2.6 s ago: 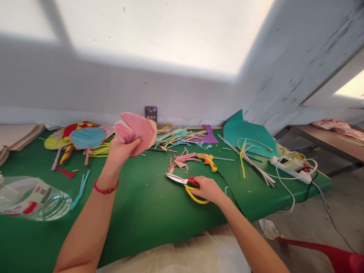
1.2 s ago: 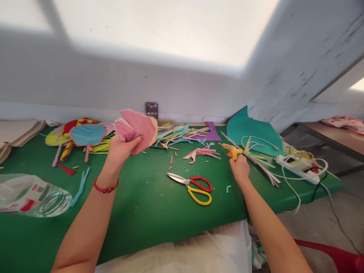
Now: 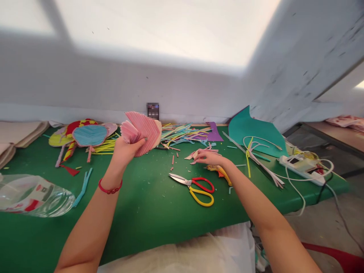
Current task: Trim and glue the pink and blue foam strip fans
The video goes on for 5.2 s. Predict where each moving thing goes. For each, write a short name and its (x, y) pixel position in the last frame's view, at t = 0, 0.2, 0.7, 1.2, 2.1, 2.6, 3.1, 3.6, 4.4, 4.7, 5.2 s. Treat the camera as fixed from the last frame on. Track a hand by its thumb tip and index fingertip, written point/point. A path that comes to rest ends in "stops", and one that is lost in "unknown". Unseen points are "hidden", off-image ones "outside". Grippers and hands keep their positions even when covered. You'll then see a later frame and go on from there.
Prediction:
pink foam strip fan: (142, 133) (140, 132) (142, 133) (144, 133) (142, 132) (141, 132) (142, 133) (142, 132) (148, 135) (148, 135) (158, 145)
yellow hot glue gun: (220, 171) (220, 171) (220, 171) (220, 171) (220, 171) (220, 171) (220, 171) (220, 171) (220, 171) (218, 169) (214, 158)
bunch of pink strip offcuts: (199, 154) (199, 148) (202, 150) (199, 144) (199, 144) (199, 144) (199, 144) (200, 142) (202, 144) stops
left hand: (146, 139)/(141, 136) (144, 138)/(138, 135) (146, 140)/(141, 137) (146, 140)/(141, 137) (145, 139)/(140, 136) (146, 139)/(140, 135) (146, 139)/(141, 136) (146, 140)/(141, 136) (150, 142)/(145, 138) (151, 142)/(147, 139) (158, 150)/(155, 147)
right hand: (197, 161)/(195, 161) (191, 152)/(188, 150) (202, 153)/(207, 159) (179, 153)/(179, 155) (164, 165)/(167, 173) (189, 149)/(189, 153) (192, 146)/(192, 151) (190, 144)/(191, 148) (207, 147)/(209, 150) (221, 167)/(227, 170) (217, 162)/(219, 163)

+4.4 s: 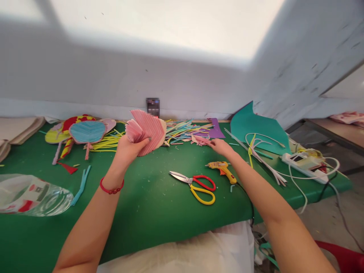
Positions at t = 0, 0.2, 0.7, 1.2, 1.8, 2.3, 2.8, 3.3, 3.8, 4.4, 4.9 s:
pink foam strip fan: (147, 132) (147, 132) (158, 143) (163, 159) (162, 154) (163, 155) (162, 155) (165, 158) (167, 159) (179, 153) (178, 150)
yellow hot glue gun: (222, 168) (223, 169) (217, 156) stops
left hand: (150, 140)/(144, 136) (151, 140)/(146, 136) (157, 148)/(154, 144) (160, 160)/(160, 159) (158, 149)/(151, 151) (158, 149)/(152, 151) (160, 152)/(160, 149) (165, 155)/(162, 151) (164, 157)/(165, 152) (144, 137)/(151, 141) (157, 143)/(155, 135)
right hand: (208, 145)/(210, 147) (222, 165)/(229, 168) (219, 160)/(220, 161) (176, 151)/(172, 150) (174, 155)/(174, 153) (174, 154)/(174, 153) (175, 154)/(175, 153) (170, 157)/(171, 153) (169, 158)/(169, 155) (186, 148)/(187, 146) (184, 149)/(185, 145)

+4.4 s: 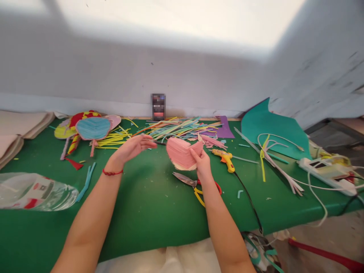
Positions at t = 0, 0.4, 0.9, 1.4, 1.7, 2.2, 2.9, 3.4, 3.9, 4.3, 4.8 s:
pink foam strip fan: (183, 154) (183, 152) (173, 157) (172, 157) (171, 155) (168, 153) (175, 162) (169, 156) stops
yellow hot glue gun: (225, 158) (225, 158) (225, 158) (227, 157) (228, 156) (200, 140) (191, 148) (197, 144) stops
left hand: (147, 137)/(154, 141) (161, 143)/(159, 135) (172, 156)/(172, 152) (172, 154)/(171, 149) (172, 151)/(171, 148) (170, 151)/(168, 147) (180, 158)/(177, 153) (169, 150)/(171, 146) stops
right hand: (191, 150)/(192, 147) (188, 150)/(190, 146) (185, 155)/(186, 148) unknown

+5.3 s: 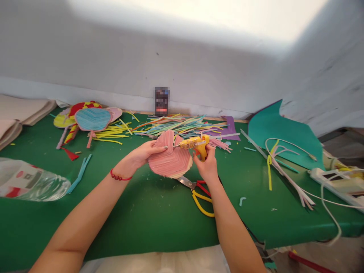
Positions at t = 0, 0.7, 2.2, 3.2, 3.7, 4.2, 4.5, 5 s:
pink foam strip fan: (170, 155) (171, 157) (174, 160) (174, 159) (174, 160) stops
yellow hot glue gun: (197, 143) (199, 143) (202, 142) (202, 142) (204, 141) stops
left hand: (169, 149)/(172, 145) (170, 150)/(172, 147) (172, 153)/(174, 151) (173, 152)/(175, 150) (172, 154)/(175, 152) stops
right hand: (193, 154)/(201, 147) (195, 153)/(203, 147) (198, 152)/(206, 147) stops

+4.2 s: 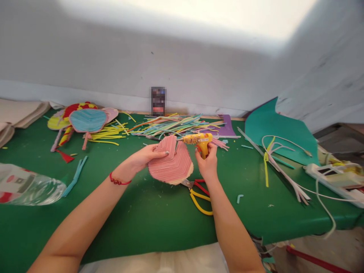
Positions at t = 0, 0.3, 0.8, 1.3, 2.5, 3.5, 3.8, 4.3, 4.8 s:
yellow hot glue gun: (200, 140) (200, 140) (202, 140) (201, 151) stops
left hand: (169, 154)/(172, 151) (169, 154)/(172, 152) (170, 155)/(173, 153) (172, 158)/(175, 155) (174, 158)/(172, 150) (170, 158)/(170, 153) (173, 159)/(172, 152) (173, 157)/(168, 160) (173, 158)/(166, 161)
right hand: (196, 150)/(204, 146) (197, 150)/(204, 146) (197, 150)/(204, 146) (199, 149)/(205, 149) (186, 156)/(185, 156) (184, 157)/(185, 158) (184, 157)/(185, 159) (182, 158)/(183, 159) (182, 158)/(185, 164)

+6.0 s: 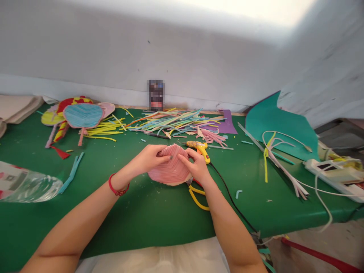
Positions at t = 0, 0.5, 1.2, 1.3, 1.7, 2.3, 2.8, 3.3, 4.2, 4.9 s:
left hand: (170, 157)/(160, 158) (171, 154)/(168, 154) (171, 154)/(170, 156) stops
right hand: (179, 155)/(187, 163) (177, 156)/(186, 163) (177, 156)/(178, 161) stops

